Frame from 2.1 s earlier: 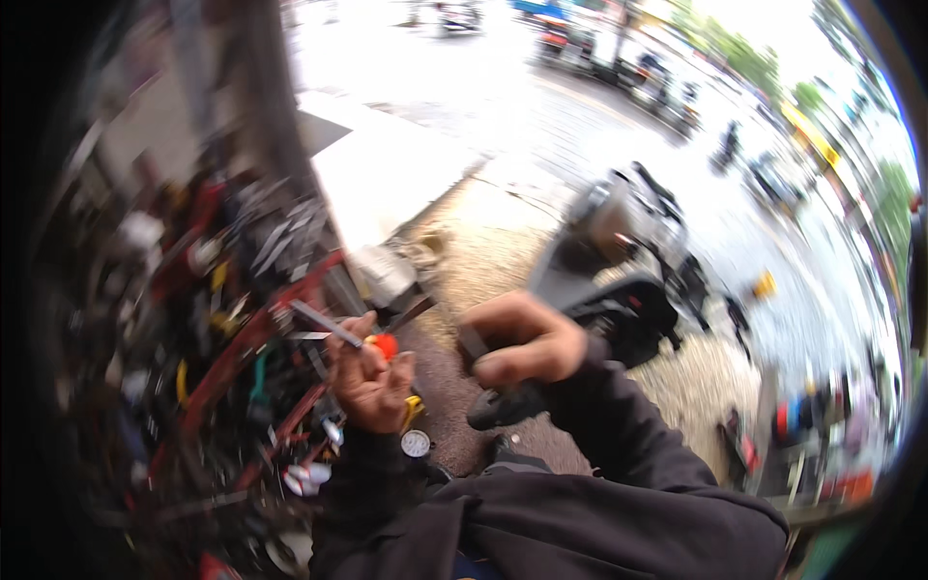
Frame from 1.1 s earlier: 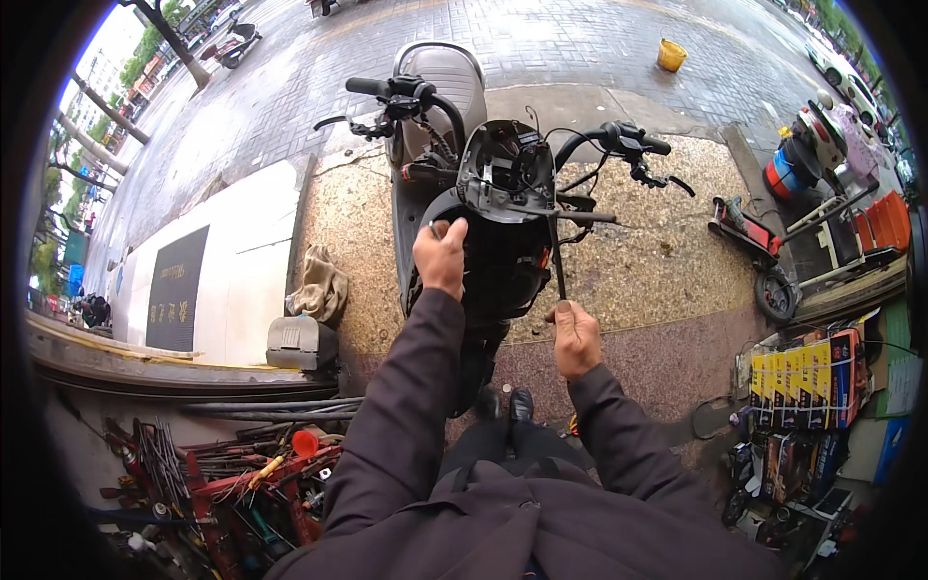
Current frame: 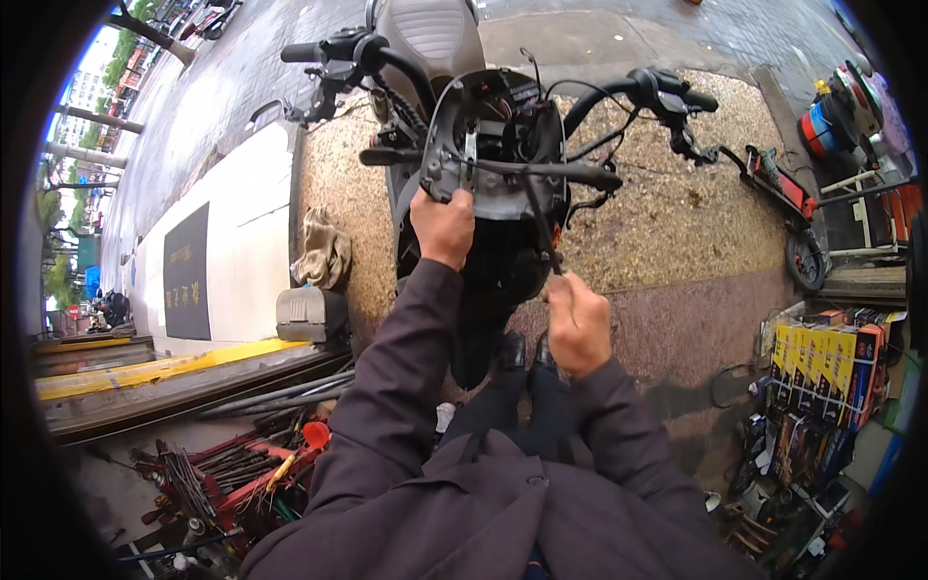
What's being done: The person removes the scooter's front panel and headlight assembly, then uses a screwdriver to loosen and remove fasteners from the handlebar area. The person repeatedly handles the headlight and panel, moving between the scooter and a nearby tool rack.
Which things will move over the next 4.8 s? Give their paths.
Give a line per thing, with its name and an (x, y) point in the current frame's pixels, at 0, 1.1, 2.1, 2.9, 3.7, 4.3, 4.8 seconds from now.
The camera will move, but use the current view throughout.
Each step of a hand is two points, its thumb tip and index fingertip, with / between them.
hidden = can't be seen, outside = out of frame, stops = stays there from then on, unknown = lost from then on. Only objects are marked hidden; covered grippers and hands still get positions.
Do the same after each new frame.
black T-handle socket wrench: (535, 206) (522, 219) (556, 218) (529, 217) (542, 221) (528, 219) (548, 201)

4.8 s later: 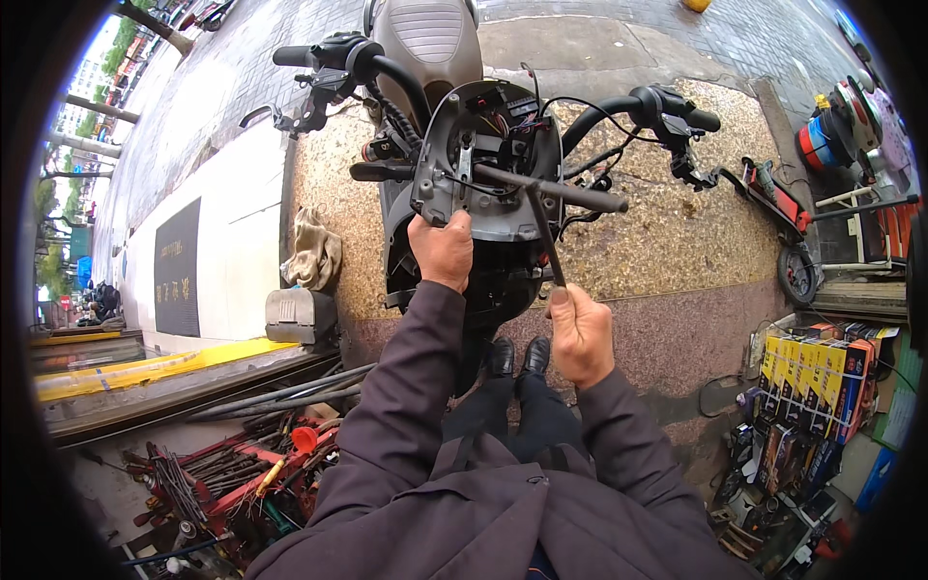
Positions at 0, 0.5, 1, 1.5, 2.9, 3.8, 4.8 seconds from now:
black T-handle socket wrench: (542, 223) (522, 196) (607, 247) (606, 297) (122, 488) (188, 492) hidden
slim steel spanner: (464, 168) (464, 168) (463, 168) (460, 176) (337, 548) (346, 563) (334, 578)
left hand: (462, 211)/(461, 213) (461, 212)/(461, 214) (460, 212)/(458, 216) (454, 214)/(452, 211) (341, 548)/(349, 545) (352, 564)/(359, 560) outside
right hand: (552, 292)/(555, 316) (536, 270)/(537, 296) (590, 312)/(578, 332) (592, 345)/(581, 364) (147, 507)/(147, 501) (202, 500)/(207, 493) (323, 575)/(331, 566)

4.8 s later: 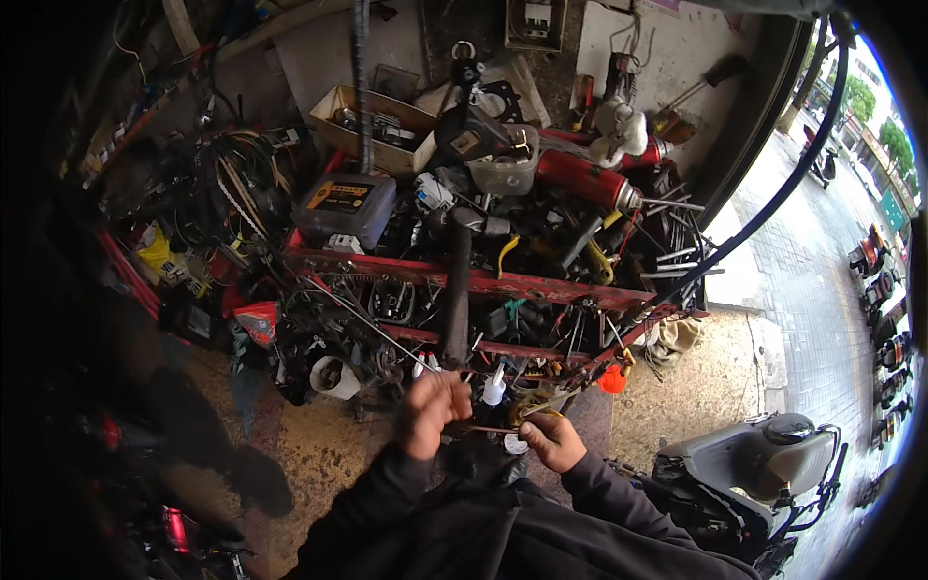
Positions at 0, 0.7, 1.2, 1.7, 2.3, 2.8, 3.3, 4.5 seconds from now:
slim steel spanner: (494, 429) (538, 423) (496, 406) (488, 397) (513, 329) (518, 327) (535, 353) (546, 362)
hammer with dark handle: (458, 283) (372, 239) (325, 223) (315, 216) (320, 234) (338, 206) stops
metal bearing ring: hidden (445, 238) (445, 238) (445, 238) (445, 238) (445, 238) (428, 223) hidden
left hand: (448, 389)/(462, 380) (343, 288)/(377, 257) (285, 256)/(326, 236) (268, 231)/(318, 224) (267, 289)/(313, 274) (331, 277)/(351, 241) (432, 232)/(427, 216) (447, 241)/(442, 237)
right hand: (519, 428)/(519, 432) (554, 427)/(557, 443) (520, 416)/(523, 429) (515, 407)/(519, 423) (555, 337)/(556, 359) (557, 342)/(557, 364) (573, 369)/(567, 393) (575, 381)/(570, 404)

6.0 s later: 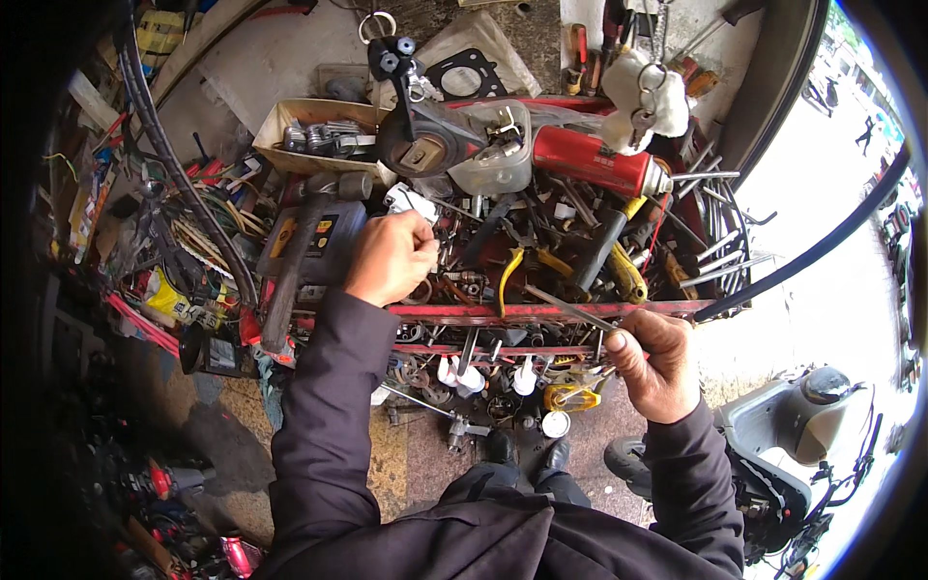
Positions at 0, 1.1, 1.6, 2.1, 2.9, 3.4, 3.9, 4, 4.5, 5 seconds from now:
slim steel spanner: (574, 310) (522, 216) hidden hidden hidden hidden hidden hidden hidden hidden
small metal nut: hidden (390, 265) (389, 264) (381, 260) (447, 361) (481, 393) (423, 323) (418, 313) (438, 270) (661, 413)
small metal bolt: hidden hidden hidden hidden (459, 361) (492, 392) (539, 396) (551, 401) (631, 401) (666, 417)
left hand: (430, 243)/(424, 243) (381, 270)/(390, 266) (384, 266)/(387, 256) (378, 264)/(383, 252) (442, 368)/(442, 360) (474, 395)/(478, 388) (420, 329)/(421, 325) (412, 316)/(414, 309) (429, 271)/(430, 259) (661, 419)/(663, 391)
right hand: (600, 337)/(617, 351) (536, 224)/(559, 224) (515, 289)/(514, 282) (510, 281)/(497, 282) (483, 371)/(471, 361) (495, 400)/(496, 395) (537, 403)/(539, 404) (548, 409)/(549, 408) (634, 410)/(629, 397) (676, 427)/(669, 417)

